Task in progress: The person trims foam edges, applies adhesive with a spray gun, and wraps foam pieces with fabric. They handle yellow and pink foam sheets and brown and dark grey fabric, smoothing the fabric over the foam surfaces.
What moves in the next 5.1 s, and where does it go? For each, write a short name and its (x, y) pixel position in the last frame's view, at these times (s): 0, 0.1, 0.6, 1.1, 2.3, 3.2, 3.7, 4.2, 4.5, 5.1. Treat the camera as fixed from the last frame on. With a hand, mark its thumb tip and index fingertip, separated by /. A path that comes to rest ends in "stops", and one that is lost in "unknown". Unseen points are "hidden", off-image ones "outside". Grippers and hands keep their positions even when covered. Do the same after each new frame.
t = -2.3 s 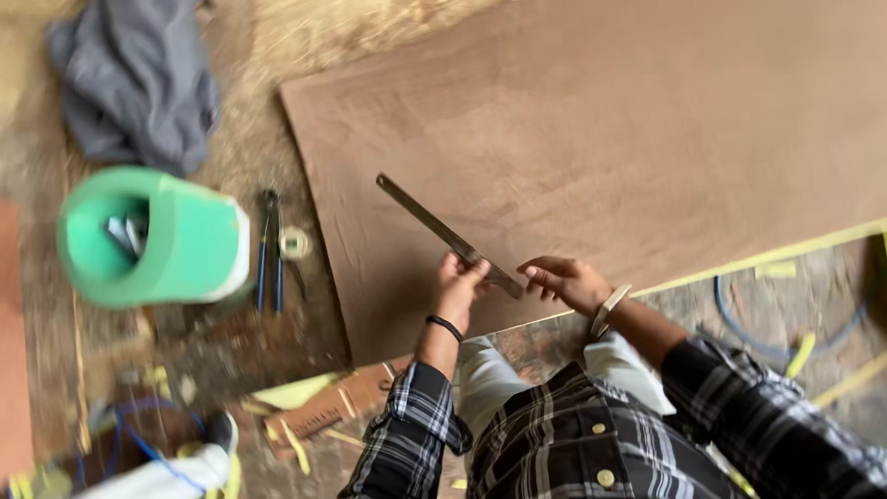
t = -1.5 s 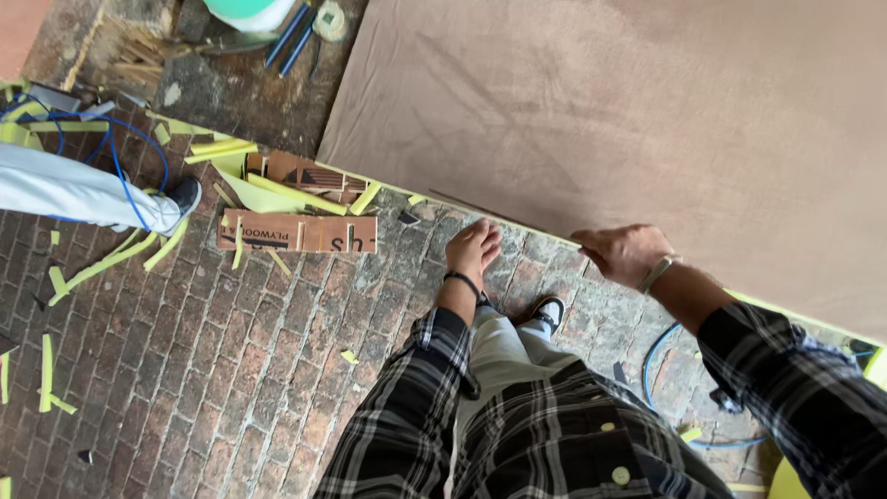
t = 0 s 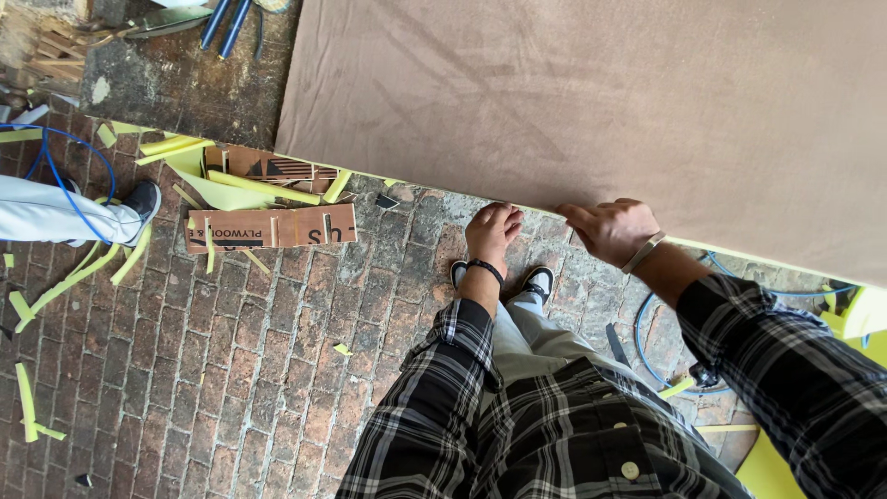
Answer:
thin yellow foam strip: (534, 209) (543, 212) (560, 216) (572, 220) (589, 222) (643, 236) (643, 250) (639, 242) (694, 260) (691, 254)
left hand: (508, 205)/(510, 205) (507, 206)/(510, 205) (501, 210)/(505, 207) (494, 216)/(500, 213) (604, 230)/(601, 224) (606, 237)/(604, 231) (581, 251)/(578, 247) (593, 251)/(593, 249) (752, 269)/(745, 265) (735, 264)/(729, 260)
right hand: (570, 224)/(563, 205) (586, 228)/(579, 209) (631, 241)/(621, 220) (654, 244)/(643, 227) (698, 253)/(682, 230) (806, 275)/(785, 254) (859, 297)/(837, 269) outside outside/(874, 288) outside

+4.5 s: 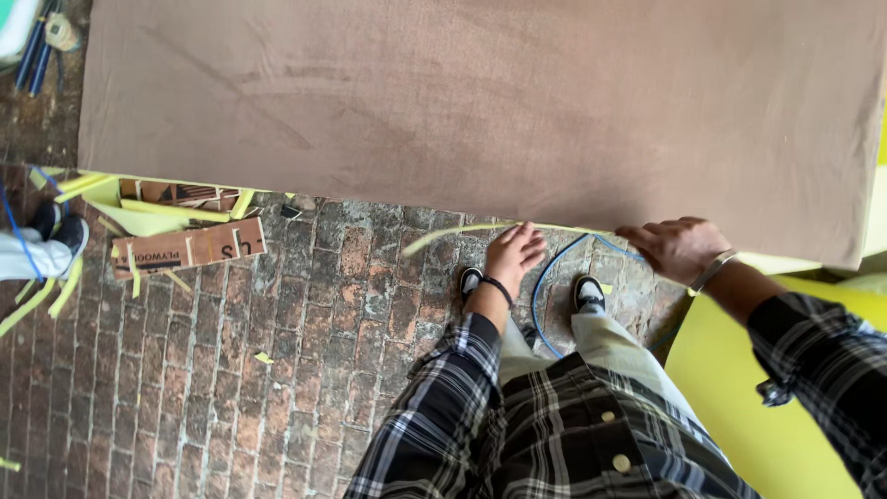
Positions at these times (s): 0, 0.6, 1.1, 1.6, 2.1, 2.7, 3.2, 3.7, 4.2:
long metal blade: hidden hidden hidden hidden (462, 275) (350, 239) (303, 120) outside outside
thin yellow foam strip: (499, 226) (529, 225) (525, 230) (504, 250) (381, 312) (253, 400) (188, 355) (325, 297) (325, 297)
left hand: (527, 227)/(529, 225) (512, 224)/(513, 221) (496, 238)/(500, 234) (473, 265)/(475, 260) (370, 336)/(361, 331) (253, 403)/(259, 403) (167, 351)/(185, 367) (177, 181)/(176, 179) (138, 108)/(120, 101)
right hand: (634, 247)/(617, 230) (641, 241)/(628, 225) (700, 249)/(681, 229) (770, 273)/(751, 250) (543, 307)/(531, 291) (399, 289)/(390, 267) (327, 175)/(332, 161) (310, 21)/(319, 32) (259, 54)/(263, 54)

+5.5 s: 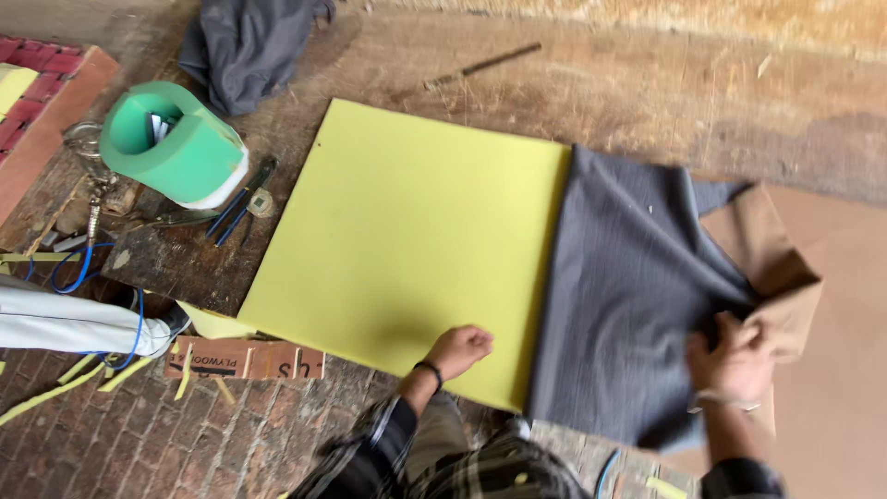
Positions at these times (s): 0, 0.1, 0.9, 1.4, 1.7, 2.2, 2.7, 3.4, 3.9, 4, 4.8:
brown fabric with grey backing: (700, 312) (669, 290) stops
metal spray gun: (91, 166) (91, 166) (91, 166) (91, 166) (91, 166) (134, 184) (54, 247) (255, 251) (377, 254) (401, 247) (595, 173)
blue air hose: (76, 277) (76, 277) (76, 277) (76, 277) (76, 277) (76, 277) (78, 367) (233, 448) (335, 459) (456, 405) (498, 414)
left hand: (492, 346)/(491, 338) (477, 339)/(477, 331) (326, 209)/(324, 200) (304, 158)/(305, 153) (157, 210)/(150, 202) (136, 216)/(121, 220) (121, 290)/(120, 292) (317, 316)/(303, 304) (441, 405)/(435, 362) (447, 444)/(438, 445) (505, 419)/(486, 412)
right hand: (694, 335)/(722, 318) (655, 318)/(676, 303) (519, 198)/(519, 193) (325, 189)/(327, 181) (307, 200)/(313, 183) (328, 201)/(328, 198) (318, 189)/(316, 187) (299, 319)/(306, 265) (381, 268)/(376, 251) (413, 259)/(405, 244) (582, 221)/(584, 216)

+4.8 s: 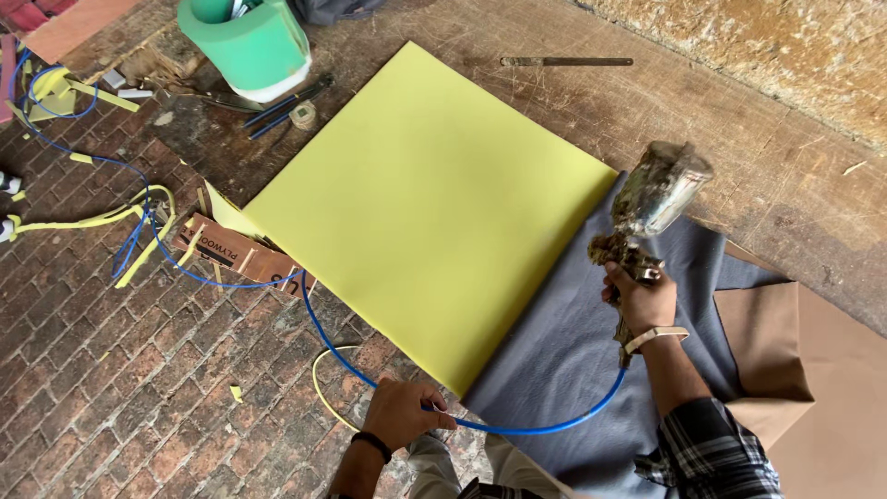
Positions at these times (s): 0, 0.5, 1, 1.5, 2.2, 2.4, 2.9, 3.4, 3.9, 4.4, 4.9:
metal spray gun: (644, 222) (650, 136) (530, 39) (448, 32) (321, 144) (371, 203) (502, 288) (467, 167) (549, 234) (518, 146) (597, 155)
blue air hose: (450, 419) (438, 388) (413, 353) (395, 362) (364, 409) (379, 422) (422, 420) (395, 402) (439, 402) (424, 393) (441, 391)
left hand: (454, 426)/(440, 411) (433, 389)/(417, 386) (403, 355)/(392, 348) (381, 365)/(371, 356) (345, 414)/(330, 402) (361, 425)/(350, 409) (419, 426)/(410, 411) (388, 412)/(378, 399) (437, 409)/(425, 393) (419, 400)/(409, 386) (436, 395)/(426, 386)
right hand: (611, 266)/(616, 260) (612, 185)/(618, 187) (506, 96)/(513, 100) (437, 93)/(444, 94) (341, 199)/(340, 176) (395, 256)/(391, 233) (513, 347)/(509, 316) (458, 238)/(459, 201) (550, 290)/(555, 264) (510, 218)/(511, 188) (580, 218)/(594, 186)

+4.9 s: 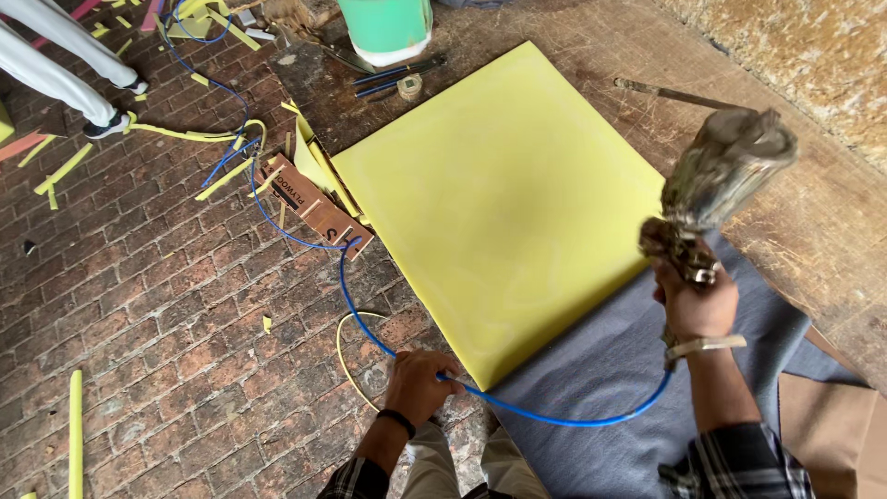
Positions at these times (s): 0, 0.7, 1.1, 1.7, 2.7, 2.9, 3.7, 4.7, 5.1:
metal spray gun: (700, 205) (700, 132) (740, 174) (692, 190) (478, 181) (492, 149) (346, 46) (338, 62) (342, 67)
blue air hose: (464, 387) (466, 384) (473, 386) (436, 369) (296, 250) (284, 210) (237, 117) (225, 146) (218, 153)
left hand: (462, 388)/(455, 376) (459, 386)/(452, 376) (465, 389)/(457, 376) (438, 376)/(430, 361) (334, 277)/(335, 259) (322, 247)/(322, 232) (267, 176)/(270, 176) (265, 187)/(269, 187) (260, 196)/(267, 193)
right hand: (661, 262)/(685, 236) (645, 203)/(663, 176) (680, 234)/(694, 217) (650, 241)/(657, 246) (491, 244)/(496, 251) (493, 219)/(502, 229) (339, 99)/(369, 94) (344, 115)/(364, 112) (341, 117)/(370, 116)

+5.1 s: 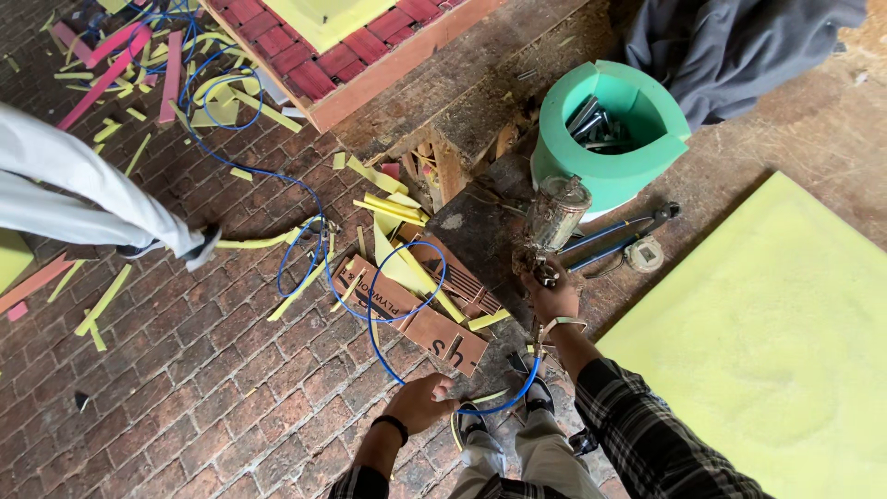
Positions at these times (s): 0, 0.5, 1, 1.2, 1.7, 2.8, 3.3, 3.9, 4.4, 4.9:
blue air hose: (450, 408) (603, 495) stops
left hand: (457, 405)/(448, 387) (477, 416)/(475, 387) outside/(625, 478) outside outside outside outside outside outside outside
right hand: (524, 276)/(548, 261) (578, 331)/(601, 325) outside outside outside outside outside outside outside outside

